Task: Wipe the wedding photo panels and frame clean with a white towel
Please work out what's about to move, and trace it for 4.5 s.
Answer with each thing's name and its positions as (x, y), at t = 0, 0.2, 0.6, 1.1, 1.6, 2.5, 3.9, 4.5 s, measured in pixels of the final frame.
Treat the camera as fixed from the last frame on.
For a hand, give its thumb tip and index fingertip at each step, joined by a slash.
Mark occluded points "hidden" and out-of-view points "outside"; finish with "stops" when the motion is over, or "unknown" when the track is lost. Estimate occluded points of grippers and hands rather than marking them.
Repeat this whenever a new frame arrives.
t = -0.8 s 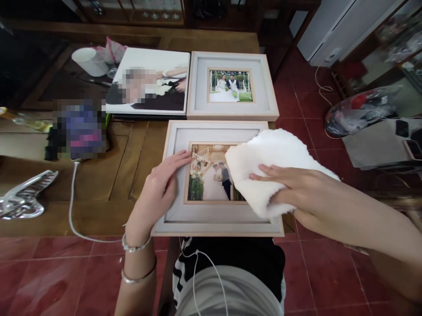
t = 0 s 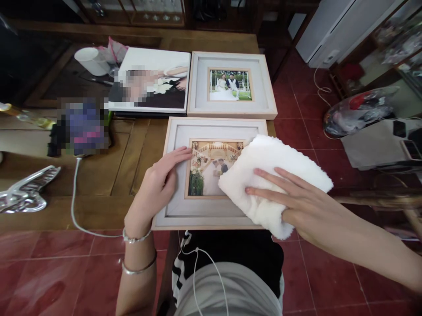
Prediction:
white fluffy towel: (274, 183) (271, 178) (266, 129) (269, 223) (258, 121) (254, 123) (252, 172) (253, 150)
right hand: (284, 211)/(284, 230) (282, 201)/(282, 215) (271, 157)/(258, 163) (282, 255)/(262, 255) (253, 144)/(233, 128) (247, 148)/(229, 132) (245, 201)/(223, 197) (242, 167)/(224, 150)

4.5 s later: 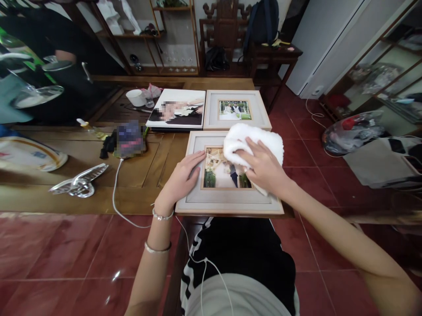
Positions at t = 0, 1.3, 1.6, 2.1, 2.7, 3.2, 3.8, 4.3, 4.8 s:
white fluffy towel: (255, 151) (255, 129) (249, 136) (245, 156) (248, 165) (277, 145) (283, 140) (266, 147) (256, 182)
right hand: (247, 165)/(232, 152) (250, 147)/(239, 133) (248, 149)/(229, 147) (249, 173)/(227, 171) (239, 181)/(236, 178) (304, 110)/(292, 115) (283, 136)/(285, 147) (264, 168)/(246, 156) (264, 203)/(239, 202)

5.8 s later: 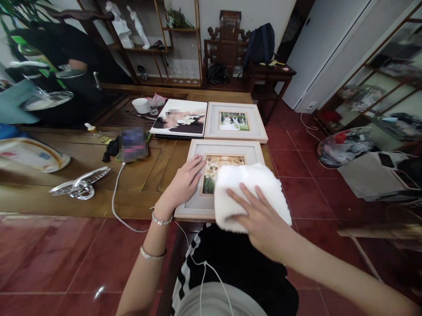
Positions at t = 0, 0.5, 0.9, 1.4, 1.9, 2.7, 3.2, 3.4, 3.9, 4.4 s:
white fluffy towel: (249, 197) (248, 156) (244, 206) (231, 155) (241, 211) (225, 194) (276, 144) (304, 115) (214, 145) (270, 132)
left hand: (202, 173)/(208, 161) (201, 172)/(207, 159) (200, 172)/(208, 160) (198, 170)/(206, 159) (199, 170)/(207, 159) (194, 169)/(201, 153) (203, 174)/(209, 162) (203, 174)/(208, 163) (203, 174)/(210, 166) (203, 174)/(209, 163)
right hand: (252, 221)/(228, 216) (247, 175)/(229, 170) (243, 233)/(220, 225) (222, 178)/(211, 171) (226, 240)/(216, 232) (219, 226)/(205, 220) unknown

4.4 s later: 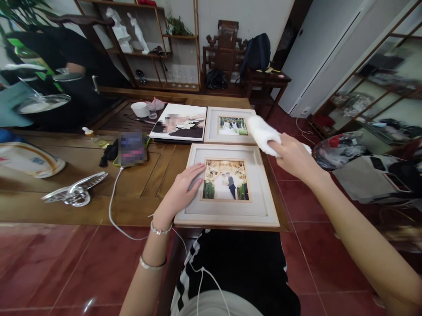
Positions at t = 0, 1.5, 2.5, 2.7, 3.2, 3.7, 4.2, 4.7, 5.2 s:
white fluffy towel: (269, 138) (253, 157) (255, 157) (253, 163) (253, 203) (248, 157) (248, 210) (246, 159) (246, 200)
right hand: (279, 155)/(261, 149) (251, 176)/(235, 168) (253, 178)/(236, 168) (250, 183)/(233, 176) (262, 228)/(233, 221) (247, 176)/(231, 170) (252, 237)/(226, 229) (244, 181)/(227, 173) (250, 225)/(224, 217)

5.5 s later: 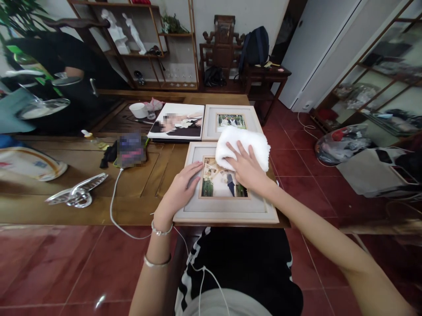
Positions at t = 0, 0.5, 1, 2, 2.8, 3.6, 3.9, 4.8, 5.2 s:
white fluffy towel: (243, 149) (253, 206) (240, 148) (233, 148) (240, 163) (219, 199) (252, 201) (210, 145) (258, 148)
left hand: (200, 177)/(206, 165) (201, 176)/(206, 165) (201, 177)/(207, 165) (200, 176)/(207, 166) (200, 175)/(206, 165) (195, 171)/(201, 157) (200, 175)/(204, 161) (202, 175)/(208, 168) (202, 176)/(205, 165)
right hand: (240, 171)/(223, 160) (258, 234)/(228, 228) (238, 170)/(220, 160) (233, 168)/(214, 158) (240, 184)/(218, 172) (211, 234)/(195, 223) (251, 230)/(230, 226) (218, 160)/(198, 160) (260, 164)/(243, 164)

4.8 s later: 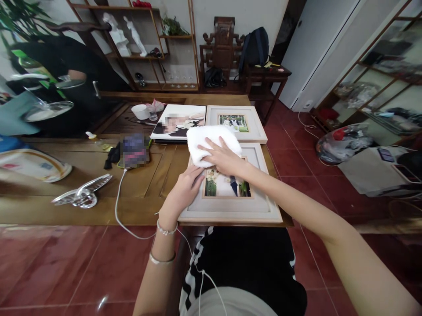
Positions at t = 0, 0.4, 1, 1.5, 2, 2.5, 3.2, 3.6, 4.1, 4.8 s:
white fluffy towel: (213, 145) (260, 147) (265, 161) (265, 183) (256, 156) (256, 198) (258, 181) (257, 204) (248, 144) (252, 200)
right hand: (220, 160)/(200, 160) (262, 164)/(245, 163) (269, 180)/(249, 177) (271, 206)/(245, 194) (251, 176)/(236, 168) (258, 224)/(232, 213) (255, 205)/(235, 196) (258, 230)/(231, 220) (244, 163)/(229, 152) (256, 227)/(228, 218)

